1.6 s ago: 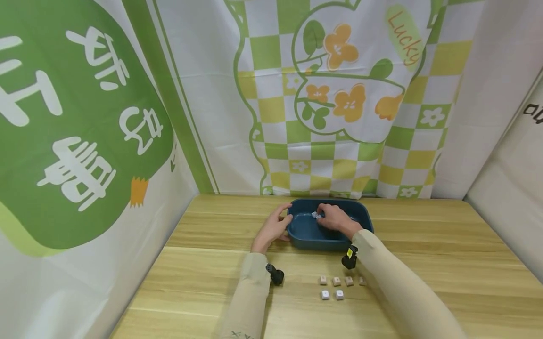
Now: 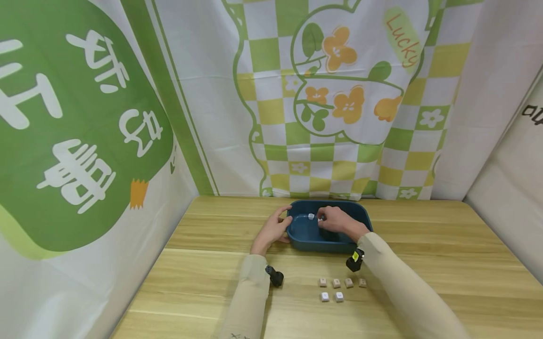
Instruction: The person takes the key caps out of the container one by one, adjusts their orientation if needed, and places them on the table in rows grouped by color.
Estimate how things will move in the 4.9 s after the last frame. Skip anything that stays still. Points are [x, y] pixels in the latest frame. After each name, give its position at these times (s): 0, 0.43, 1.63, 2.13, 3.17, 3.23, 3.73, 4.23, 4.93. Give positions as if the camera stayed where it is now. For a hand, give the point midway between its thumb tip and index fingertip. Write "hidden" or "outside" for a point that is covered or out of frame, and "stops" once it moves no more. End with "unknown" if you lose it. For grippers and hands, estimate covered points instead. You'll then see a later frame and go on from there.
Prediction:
white key cap: [320, 220] [323, 220] [327, 226] [333, 233] [343, 255] [344, 256] [348, 266] [351, 276] [353, 290]
right hand: [310, 220] [312, 220] [315, 226] [321, 233] [334, 256] [334, 258] [338, 266] [341, 277] [342, 290]

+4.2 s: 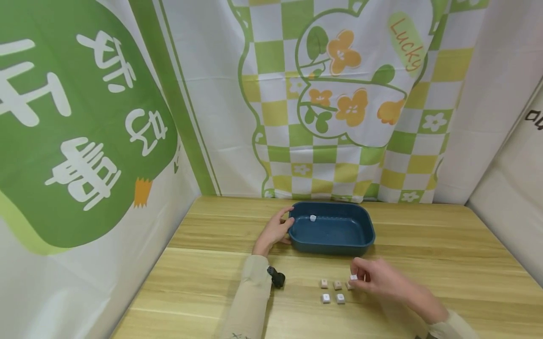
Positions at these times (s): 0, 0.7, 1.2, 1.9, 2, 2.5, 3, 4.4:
white key cap: [353, 278] [354, 292] [354, 296] [353, 295] [353, 295] [356, 299] stops
right hand: [343, 278] [343, 291] [341, 295] [340, 294] [339, 294] [342, 296] [342, 283] [314, 230]

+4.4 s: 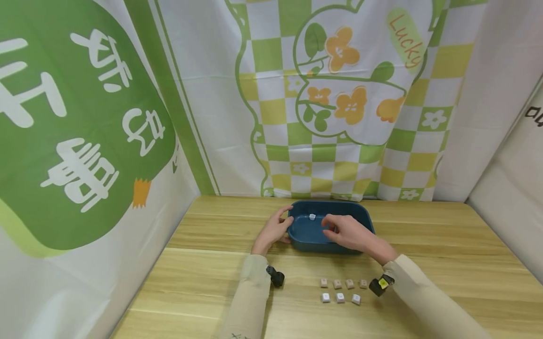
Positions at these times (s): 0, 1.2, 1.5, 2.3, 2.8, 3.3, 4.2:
white key cap: [312, 217] [312, 217] [312, 217] [312, 217] [314, 220] [319, 215] [330, 216]
right hand: [313, 229] [307, 222] [306, 219] [302, 217] [303, 220] [307, 215] [317, 217]

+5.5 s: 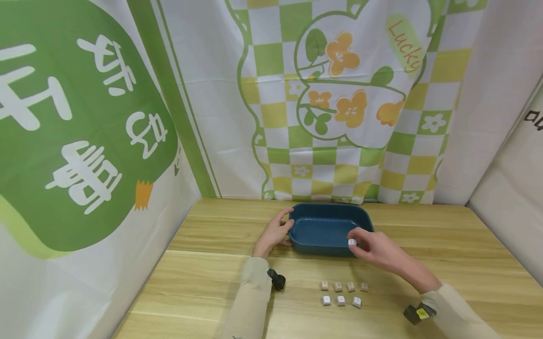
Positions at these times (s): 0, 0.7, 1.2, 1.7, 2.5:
white key cap: [352, 243] [362, 260] [367, 274] [370, 295] [371, 300]
right hand: [338, 243] [351, 259] [355, 275] [359, 294] [359, 298]

